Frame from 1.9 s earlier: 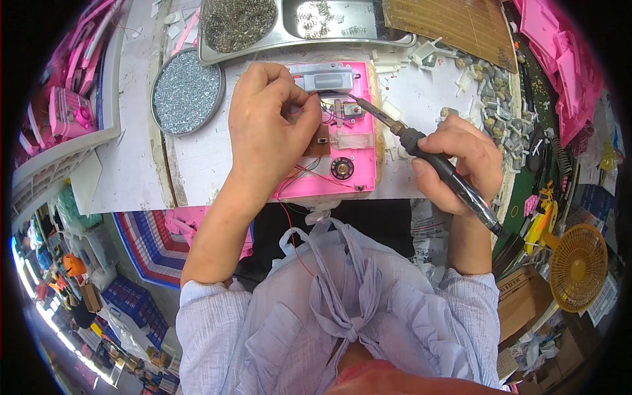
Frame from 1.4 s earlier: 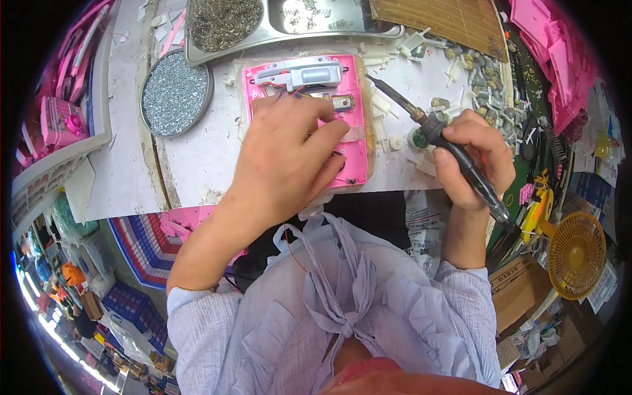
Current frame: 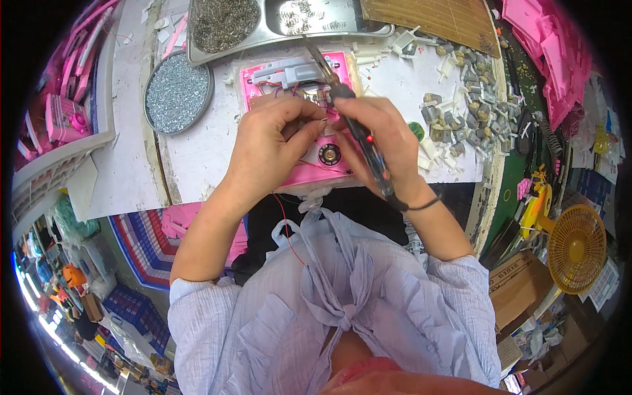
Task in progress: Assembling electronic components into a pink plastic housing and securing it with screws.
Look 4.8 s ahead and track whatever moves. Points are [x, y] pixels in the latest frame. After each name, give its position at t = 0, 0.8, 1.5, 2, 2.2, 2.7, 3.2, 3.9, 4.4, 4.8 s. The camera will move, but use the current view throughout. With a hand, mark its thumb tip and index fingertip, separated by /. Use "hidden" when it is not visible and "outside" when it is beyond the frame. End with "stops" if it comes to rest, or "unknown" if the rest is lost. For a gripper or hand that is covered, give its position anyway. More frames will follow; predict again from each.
black soldering iron: [352, 118] [363, 149] [395, 166] [383, 175] [381, 174] [390, 175] [399, 171] [388, 170] [410, 172] [447, 175]
left hand: [319, 126]/[317, 114] [317, 141]/[315, 134] [317, 146]/[319, 136] [316, 146]/[318, 136] [320, 145]/[318, 137] [316, 145]/[318, 137] [316, 148]/[323, 140] [318, 149]/[325, 139] [318, 150]/[326, 141] [321, 165]/[336, 149]
right hand: [342, 134]/[339, 104] [356, 157]/[379, 124] [401, 175]/[415, 151] [389, 186]/[395, 170] [390, 185]/[396, 169] [400, 184]/[406, 165] [400, 187]/[406, 170] [391, 185]/[394, 169] [408, 184]/[417, 164] [435, 179]/[445, 157]

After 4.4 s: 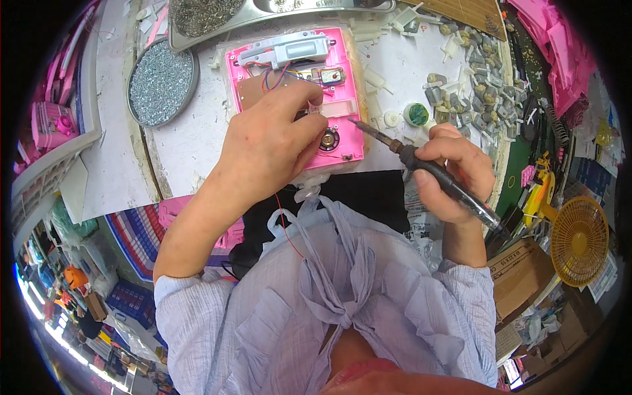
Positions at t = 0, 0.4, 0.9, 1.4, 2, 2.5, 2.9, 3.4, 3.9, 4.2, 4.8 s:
black soldering iron: [433, 171] [460, 167] [554, 200] [569, 163] [560, 132] stops
left hand: [313, 135]/[322, 124] [318, 150]/[333, 133] [296, 147]/[297, 120] [284, 141]/[295, 117] [302, 100]/[306, 83] [311, 99]/[322, 78] [302, 91]/[310, 76] [306, 67]/[309, 36] [316, 58]/[323, 25] [316, 60]/[320, 26] [338, 72]/[346, 25]
right hand: [413, 170]/[423, 149] [442, 166]/[453, 142] [553, 200]/[555, 193] [568, 157]/[568, 155] [352, 86]/[361, 77] [342, 74]/[361, 73] [329, 105]/[335, 94] outside unknown

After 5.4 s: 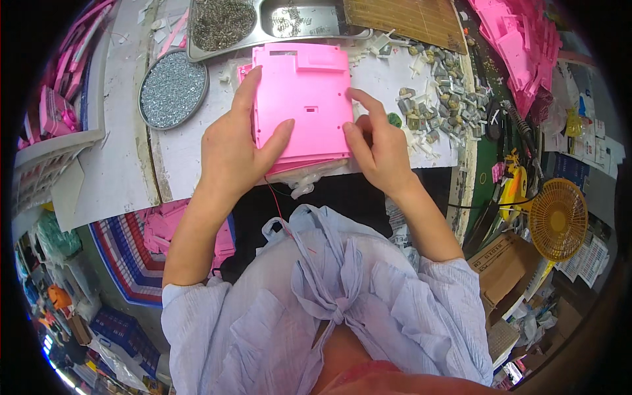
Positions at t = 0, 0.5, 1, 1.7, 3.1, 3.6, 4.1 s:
left hand: [288, 127]/[252, 71] [275, 143]/[241, 102] [198, 100]/[192, 89] [178, 82]/[170, 88] [249, 79]/[230, 88] [255, 81]/[236, 92] [314, 101]/[302, 99]
right hand: [346, 128]/[353, 91] [332, 129]/[319, 93] [342, 132]/[319, 92] [220, 73]/[221, 64] [324, 54]/[326, 52] [329, 49]/[333, 41] [372, 71]/[372, 63]

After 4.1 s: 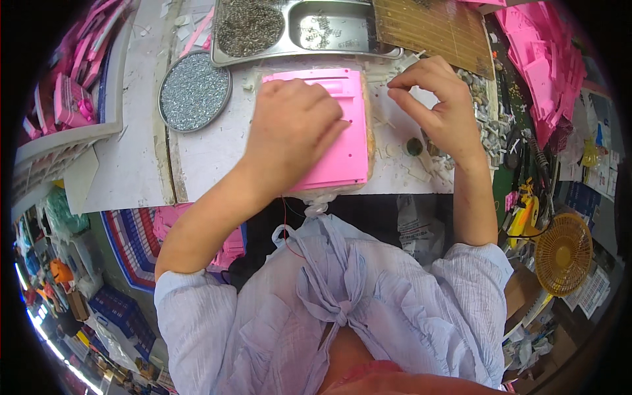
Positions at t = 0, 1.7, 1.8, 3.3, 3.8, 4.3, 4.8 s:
gray electric screwdriver: hidden hidden hidden [485, 93] [484, 93] [502, 96] [516, 116]
left hand: [338, 120]/[326, 118] [338, 166]/[343, 157] [341, 165]/[347, 158] [316, 139]/[302, 137] [329, 135]/[330, 126] [347, 135]/[344, 120] [338, 142]/[327, 141]

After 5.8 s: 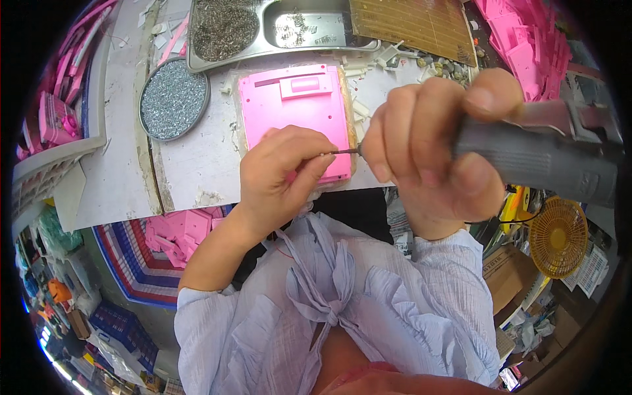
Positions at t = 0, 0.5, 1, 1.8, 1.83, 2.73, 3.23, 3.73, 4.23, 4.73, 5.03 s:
gray electric screwdriver: [504, 150] [470, 193] [458, 176] [436, 72] [446, 58] [315, 77] outside outside outside outside outside
left hand: [328, 159]/[331, 151] [300, 158]/[305, 143] [310, 165]/[313, 154] [311, 172]/[312, 160] [311, 171]/[313, 159] [292, 152]/[291, 139] [200, 109]/[184, 100] [176, 104]/[174, 104] [235, 119]/[233, 115] [250, 108]/[241, 105] [254, 116]/[237, 118]
right hand: [470, 182]/[473, 63] [403, 206]/[411, 152] [357, 198]/[372, 172] [354, 106]/[364, 79] [363, 78]/[372, 54] [307, 176]/[269, 53] [234, 31]/outside [219, 42]/[221, 20] [200, 5]/outside unknown

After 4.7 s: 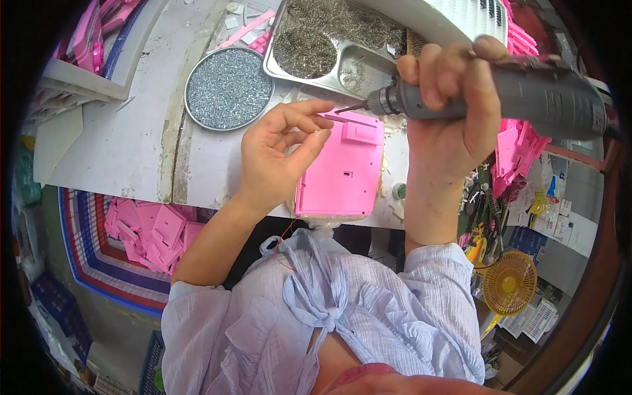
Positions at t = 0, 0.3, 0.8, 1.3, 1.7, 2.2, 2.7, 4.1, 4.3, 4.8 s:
gray electric screwdriver: [484, 97] [472, 115] [462, 137] [426, 82] [410, 73] [415, 95] [422, 169] [408, 232] [402, 242] [477, 231]
left hand: [322, 136]/[318, 130] [324, 144]/[315, 141] [320, 148]/[311, 151] [259, 127]/[259, 119] [263, 140]/[263, 137] [290, 145]/[291, 137] [291, 160]/[289, 147] [294, 205]/[302, 189] [295, 212]/[316, 185] [308, 198]/[330, 174]
right hand: [488, 76]/[486, 38] [508, 101]/[483, 68] [491, 137]/[463, 101] [370, 60]/[374, 60] [331, 73]/[346, 77] [334, 102]/[344, 94] [389, 172]/[371, 139] [369, 257]/[373, 210] [323, 255]/[340, 226] [432, 227]/[432, 204]

